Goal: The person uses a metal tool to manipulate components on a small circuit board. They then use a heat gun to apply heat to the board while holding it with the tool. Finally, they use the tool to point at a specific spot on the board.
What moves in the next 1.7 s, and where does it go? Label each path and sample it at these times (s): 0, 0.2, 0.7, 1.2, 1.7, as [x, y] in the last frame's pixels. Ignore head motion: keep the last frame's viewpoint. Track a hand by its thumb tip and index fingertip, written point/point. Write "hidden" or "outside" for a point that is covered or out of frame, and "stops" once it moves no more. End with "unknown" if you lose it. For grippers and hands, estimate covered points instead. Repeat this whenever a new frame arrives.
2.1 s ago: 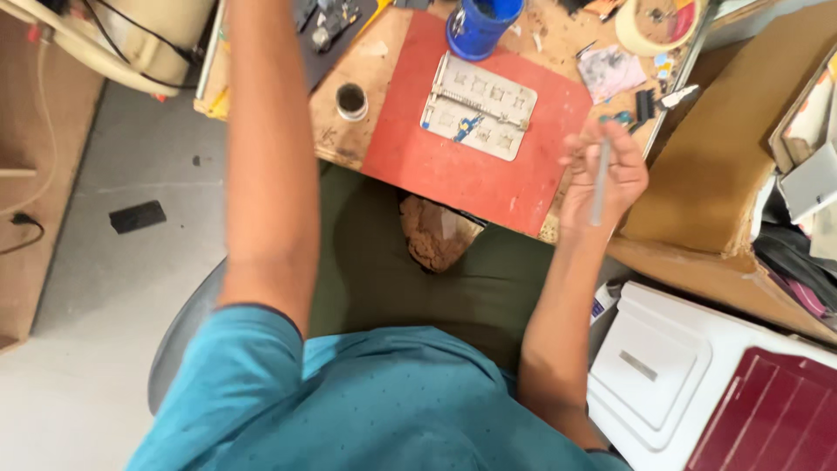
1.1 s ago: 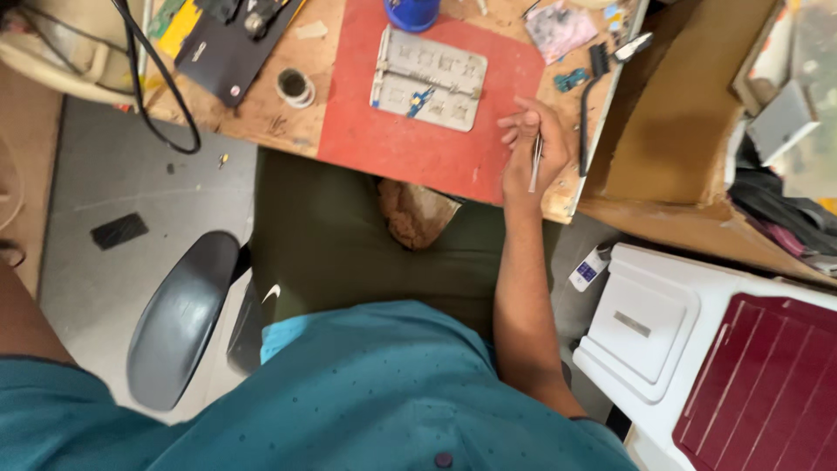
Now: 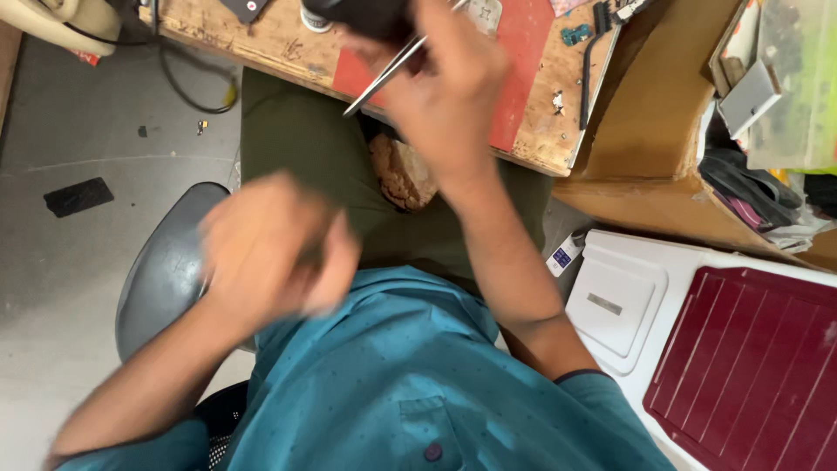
metal tweezers: [399, 62] [401, 69] [598, 72] [514, 65] [494, 72]
black heat gun: [366, 13] outside outside outside outside
left hand: [328, 201]/[316, 190] [365, 108]/[302, 44] unknown
right hand: [346, 46]/[391, 2] [369, 25]/[416, 13] [610, 69]/[581, 23] [494, 58]/[502, 55] [478, 62]/[488, 63]

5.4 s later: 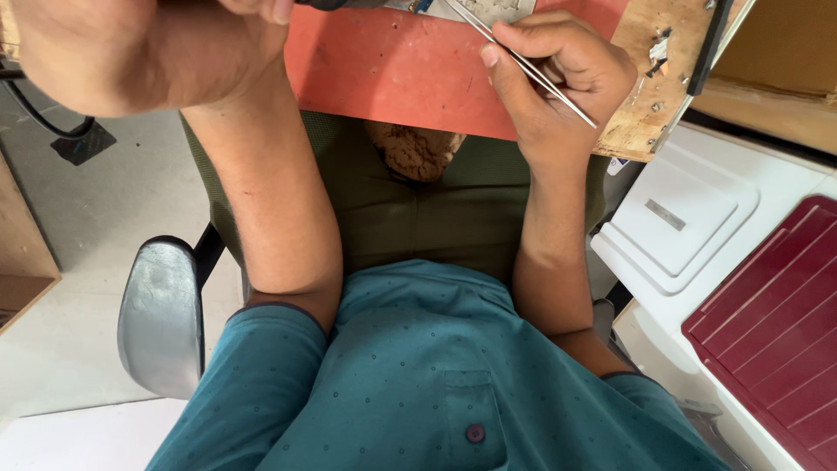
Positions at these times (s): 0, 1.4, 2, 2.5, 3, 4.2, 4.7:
metal tweezers: [526, 65] [523, 66] [520, 67] [540, 56] [551, 54] stops
black heat gun: [320, 4] hidden [304, 2] [186, 5] [33, 9] [35, 4] [41, 10]
right hand: [490, 45]/[504, 35] [488, 46]/[503, 33] [483, 37]/[498, 24] [499, 21]/[514, 10] [512, 18]/[529, 12] stops

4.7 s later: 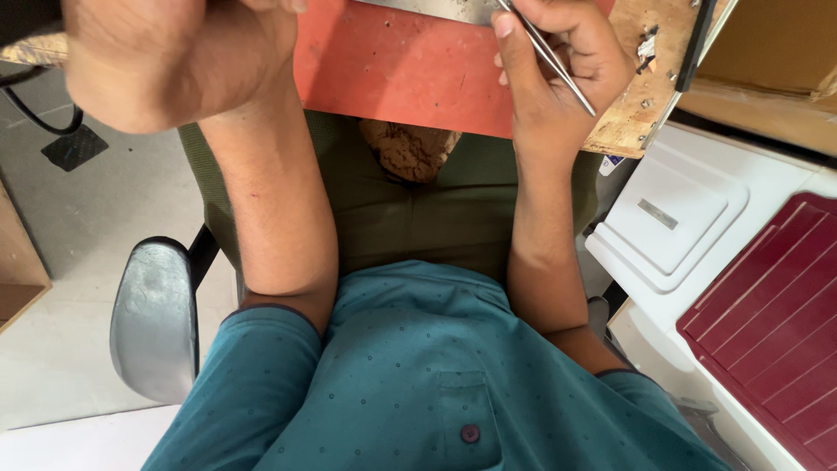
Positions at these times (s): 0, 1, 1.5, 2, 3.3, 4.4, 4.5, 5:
metal tweezers: [548, 54] [538, 58] [537, 59] [529, 40] stops
black heat gun: [33, 13] [41, 13] outside outside outside outside stops

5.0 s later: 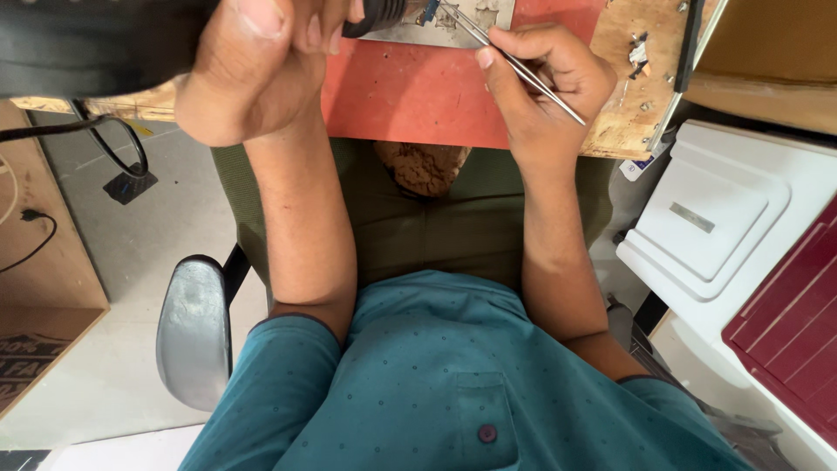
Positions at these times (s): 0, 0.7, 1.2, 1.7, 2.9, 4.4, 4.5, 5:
black heat gun: [157, 39] [172, 34] [172, 26] [168, 21] [161, 15] stops
left hand: [264, 23]/[284, 44] [279, 32]/[297, 57] [273, 30]/[286, 37] [275, 28]/[280, 28] [272, 24]/[278, 25] [266, 23]/[279, 30] stops

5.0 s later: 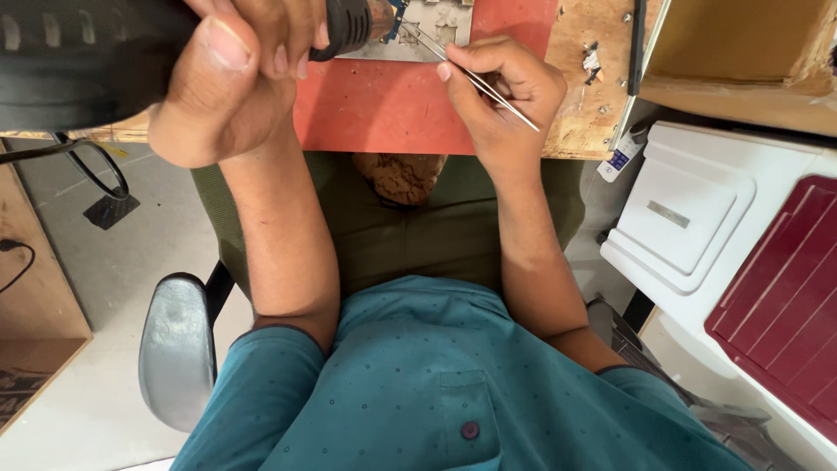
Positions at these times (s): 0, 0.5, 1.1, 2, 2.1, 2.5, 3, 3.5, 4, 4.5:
metal tweezers: [476, 80] [476, 81] [477, 77] [478, 77] [477, 77] [477, 77] [479, 73] [539, 52] [531, 76] [512, 54]
black heat gun: [133, 50] [138, 50] [134, 49] [133, 53] [132, 53] [134, 55] [129, 58] [113, 62] stops
tiny gold electronic component: hidden hidden hidden hidden hidden hidden [401, 18] [523, 7] [518, 45] [474, 19]
left hand: [234, 48]/[248, 58] [240, 48]/[249, 41] [241, 46]/[245, 38] [237, 51]/[259, 70] [236, 53]/[257, 67] [236, 50]/[250, 61] [234, 54]/[246, 60] [188, 67]/[210, 56] [165, 70]/[193, 51] [182, 66]/[204, 47]
right hand: [446, 65]/[455, 58] [448, 66]/[455, 55] [449, 64]/[458, 54] [448, 63]/[454, 52] [448, 63]/[454, 52] [450, 63]/[457, 53] [451, 61]/[459, 53] [567, 57]/[554, 69] [555, 85]/[551, 107] [545, 65]/[533, 62]

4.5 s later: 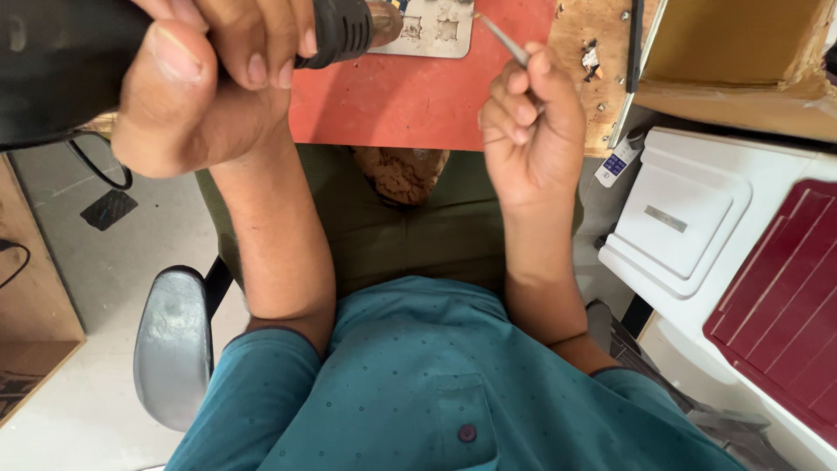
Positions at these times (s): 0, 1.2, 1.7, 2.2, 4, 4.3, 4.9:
metal tweezers: [515, 51] [588, 74] [587, 74] [377, 164] hidden [578, 82] [566, 61]
black heat gun: [105, 52] hidden hidden [151, 224] hidden hidden hidden
right hand: [548, 63]/[536, 60] [562, 42]/[564, 43] [566, 43]/[573, 38] [371, 177]/[334, 171] unknown

